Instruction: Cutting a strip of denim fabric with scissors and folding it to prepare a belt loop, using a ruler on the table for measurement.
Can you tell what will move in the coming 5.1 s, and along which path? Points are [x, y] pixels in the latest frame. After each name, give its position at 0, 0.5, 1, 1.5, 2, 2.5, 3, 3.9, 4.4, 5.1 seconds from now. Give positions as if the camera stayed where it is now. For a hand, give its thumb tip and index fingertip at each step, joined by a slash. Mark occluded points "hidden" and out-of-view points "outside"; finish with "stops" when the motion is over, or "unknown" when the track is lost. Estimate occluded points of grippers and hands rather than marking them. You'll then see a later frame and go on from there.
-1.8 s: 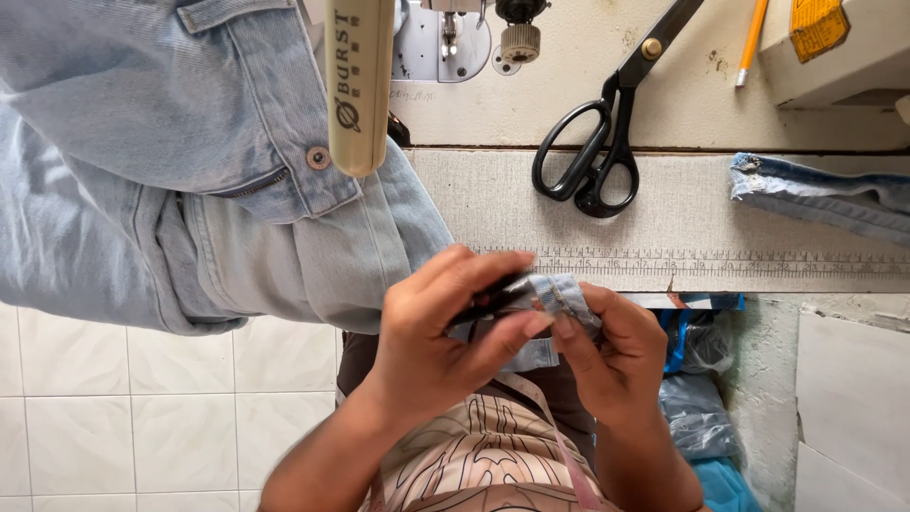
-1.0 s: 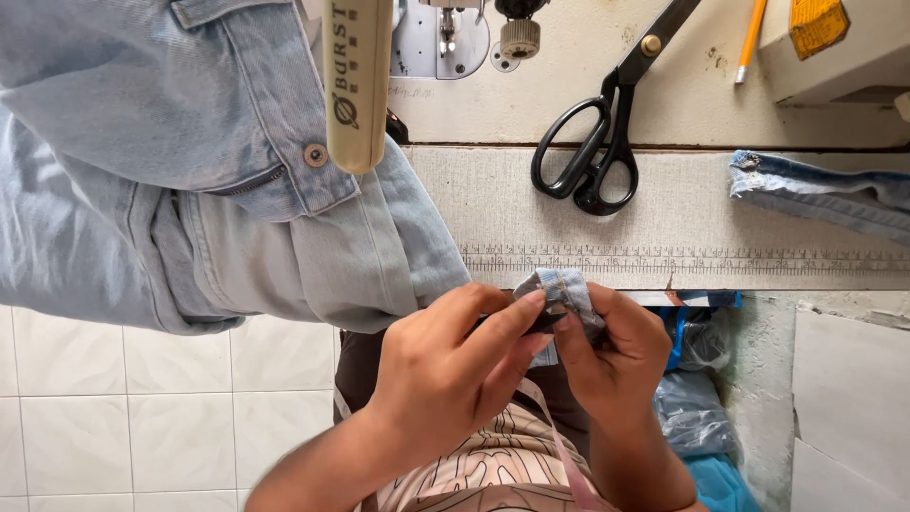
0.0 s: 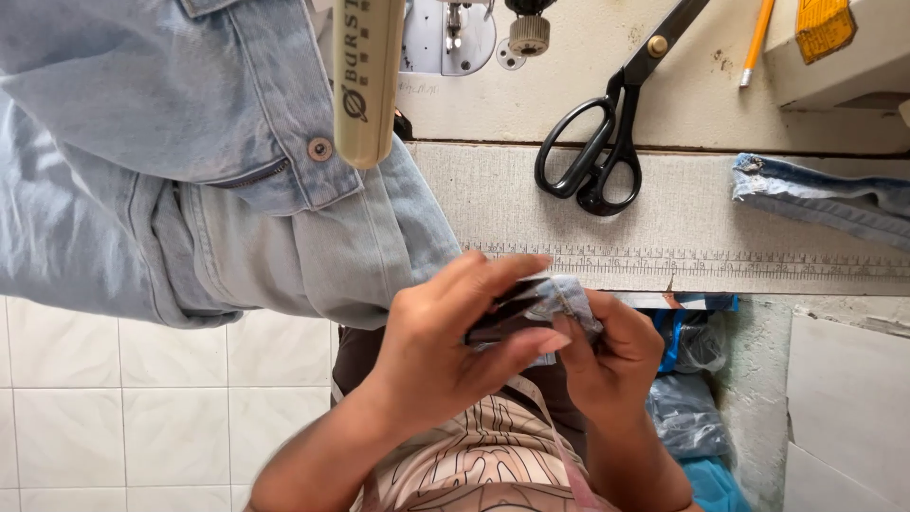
small black thread snips: [505, 310] [466, 237] [538, 296] [525, 302] [514, 308] [542, 290] [543, 300] [528, 298] [527, 271] [525, 277]
light blue denim hem loop: [566, 302] [561, 294] [580, 286] [557, 306] [570, 302] [593, 290] [581, 286] [571, 289] [576, 269] [564, 269]
left hand: [556, 339]/[537, 261] [486, 232]/[474, 215] [547, 321]/[546, 279] [532, 286]/[522, 277] [539, 293]/[541, 291] [544, 310]/[549, 272] [550, 312]/[554, 274] [529, 283]/[558, 270] [520, 285]/[531, 238] [539, 306]/[537, 263]
right hand: [558, 319]/[562, 308] [568, 307]/[565, 290] [575, 300]/[575, 282] [549, 322]/[551, 311] [550, 310]/[545, 302] [575, 298]/[570, 289] [573, 298]/[578, 279] [556, 299]/[553, 288] [567, 281]/[560, 278] [560, 279]/[550, 271]

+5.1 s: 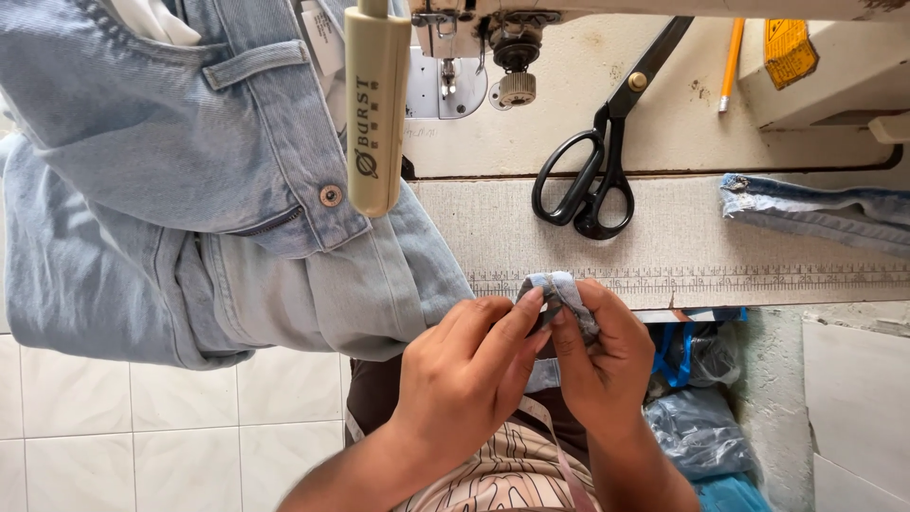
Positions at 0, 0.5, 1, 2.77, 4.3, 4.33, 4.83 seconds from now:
small black thread snips: [526, 307] [515, 309] [511, 304] outside [483, 291] stops
light blue denim hem loop: [563, 296] [560, 295] [553, 298] [638, 185] [535, 219] [535, 219] [619, 164]
left hand: [541, 334]/[536, 293] [535, 330]/[529, 288] [532, 315]/[532, 286] [37, 134]/outside [213, 221]/[226, 210] [287, 227]/[290, 202] [151, 250]/[189, 239]
right hand: [560, 306]/[550, 298] [559, 307]/[552, 294] [549, 309]/[538, 311] [704, 250]/[695, 217] [574, 208]/[575, 150] [547, 212]/[543, 153] [700, 91]/[696, 92]

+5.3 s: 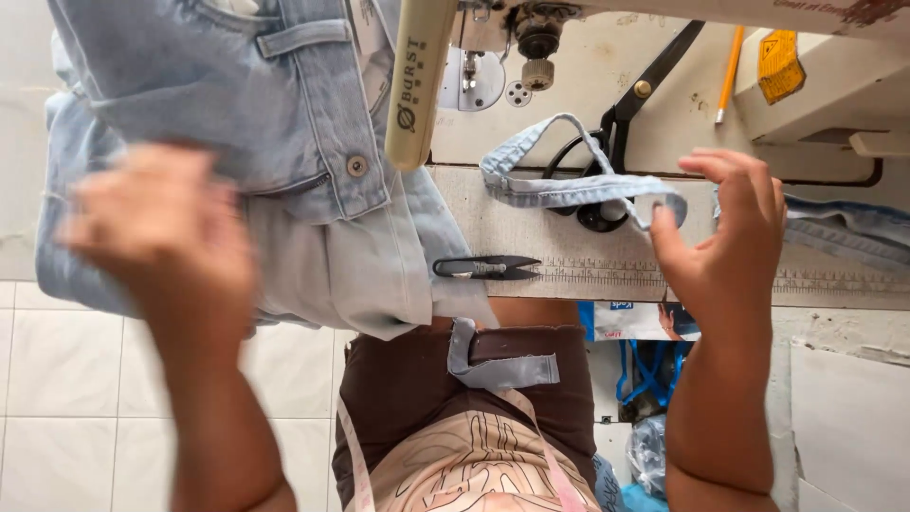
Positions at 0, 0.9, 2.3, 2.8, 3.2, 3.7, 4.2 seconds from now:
light blue denim hem loop: [580, 182] [594, 194] [556, 180] [545, 173] [575, 143] [569, 154] [595, 168]
left hand: [191, 187]/[193, 161] [551, 239]/[565, 227] [525, 214]/[548, 208] [515, 227]/[560, 199] [580, 174]/[564, 183] [566, 203]/[570, 203] [564, 231]/[609, 193]
right hand: [664, 208]/[679, 171] [571, 237]/[578, 233] [543, 228]/[563, 208] [568, 205]/[573, 183] [582, 193]/[580, 203] [585, 192]/[606, 170] [612, 198]/[619, 159]

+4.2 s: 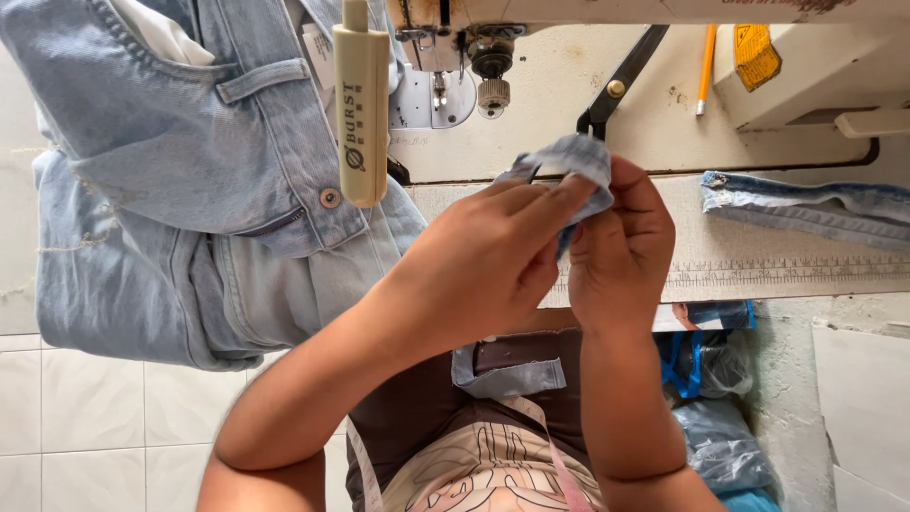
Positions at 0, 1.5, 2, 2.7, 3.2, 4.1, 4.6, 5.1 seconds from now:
light blue denim hem loop: [572, 171] [630, 220] [612, 244] [580, 273] [603, 212] [603, 171] [591, 202] [582, 173]
left hand: [541, 239]/[581, 198] [583, 309]/[564, 271] [603, 252]/[608, 199] [536, 266]/[558, 266] [506, 222]/[519, 230] [478, 189]/[493, 204] [515, 183]/[520, 187] [521, 192]/[555, 154]
right hand: [591, 200]/[594, 160] [676, 213]/[676, 210] [638, 237]/[640, 232] [639, 271]/[624, 255] [691, 185]/[683, 153] [715, 142]/[709, 121] [623, 187]/[611, 167] [639, 159]/[639, 127]

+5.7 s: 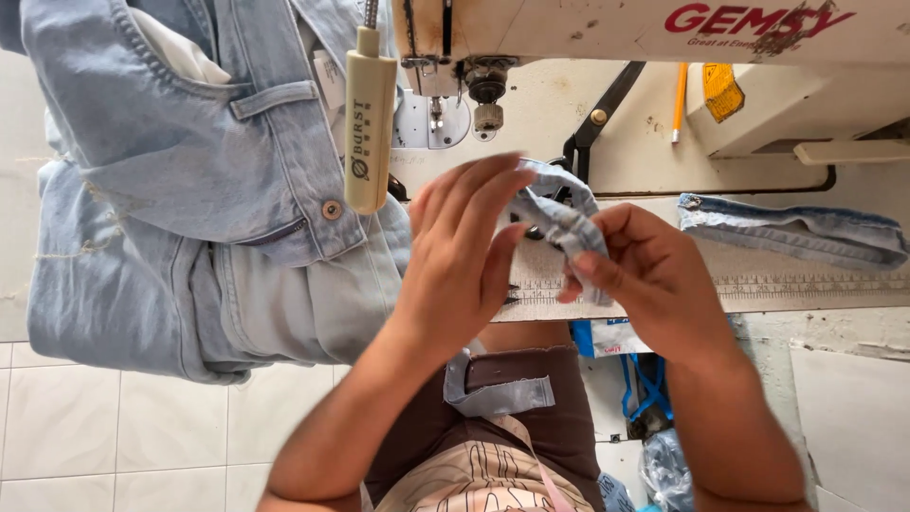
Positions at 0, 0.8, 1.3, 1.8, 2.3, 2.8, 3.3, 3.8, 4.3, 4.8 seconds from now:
small black thread snips: [506, 293] [507, 243] [514, 243] [511, 238] [508, 240] [505, 241] [508, 236] [510, 222] [504, 228] [497, 234]
light blue denim hem loop: [563, 220] [540, 198] [535, 200] [536, 198] stops
left hand: [517, 230]/[531, 187] [528, 259]/[520, 218] [524, 254]/[516, 218] [517, 246]/[514, 222] [523, 234]/[521, 228] [528, 235]/[520, 213] [524, 236]/[514, 212] [517, 232]/[507, 221] [529, 229]/[527, 223] [531, 225]/[521, 214]
right hand: [581, 265]/[580, 246] [544, 244]/[537, 245] [538, 246]/[533, 249] [535, 246]/[532, 249] [541, 247]/[531, 251] [554, 244]/[541, 244] [551, 243]/[540, 247] [536, 245]/[526, 246] [552, 235]/[533, 246] [551, 244]/[541, 244]

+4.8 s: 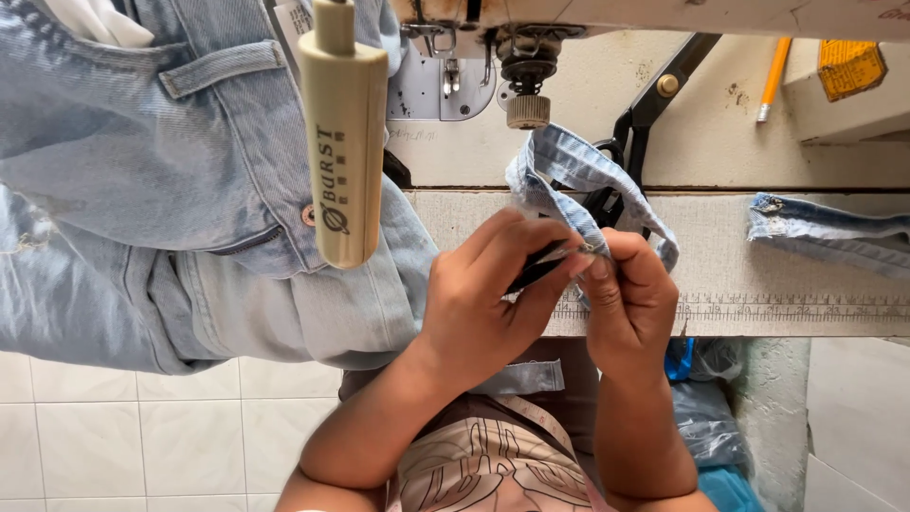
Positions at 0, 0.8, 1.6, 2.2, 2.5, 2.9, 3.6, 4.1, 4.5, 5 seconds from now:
small black thread snips: [532, 269] [551, 273] [533, 267] [522, 262] [510, 273] [515, 283] [501, 271] [518, 292] [520, 272] [502, 250]
light blue denim hem loop: [586, 196] [582, 198] [587, 195] [585, 197] [582, 197] [571, 203] [562, 212] [544, 220] [544, 237] [558, 212]
left hand: [577, 256]/[565, 240] [556, 286]/[551, 247] [572, 263]/[565, 232] [566, 256]/[555, 245] [547, 257]/[529, 265] [513, 277]/[524, 264] [497, 284]/[509, 271] [527, 298]/[524, 281] [530, 280]/[525, 266] [523, 253]/[513, 254]
right hand: [594, 262]/[580, 257] [599, 261]/[586, 247] [585, 265]/[576, 265] [588, 265]/[566, 261] [575, 262]/[574, 254] [568, 264]/[561, 261] [528, 285]/[540, 287] [543, 314]/[532, 327] [546, 309]/[527, 316] [552, 287]/[549, 289]

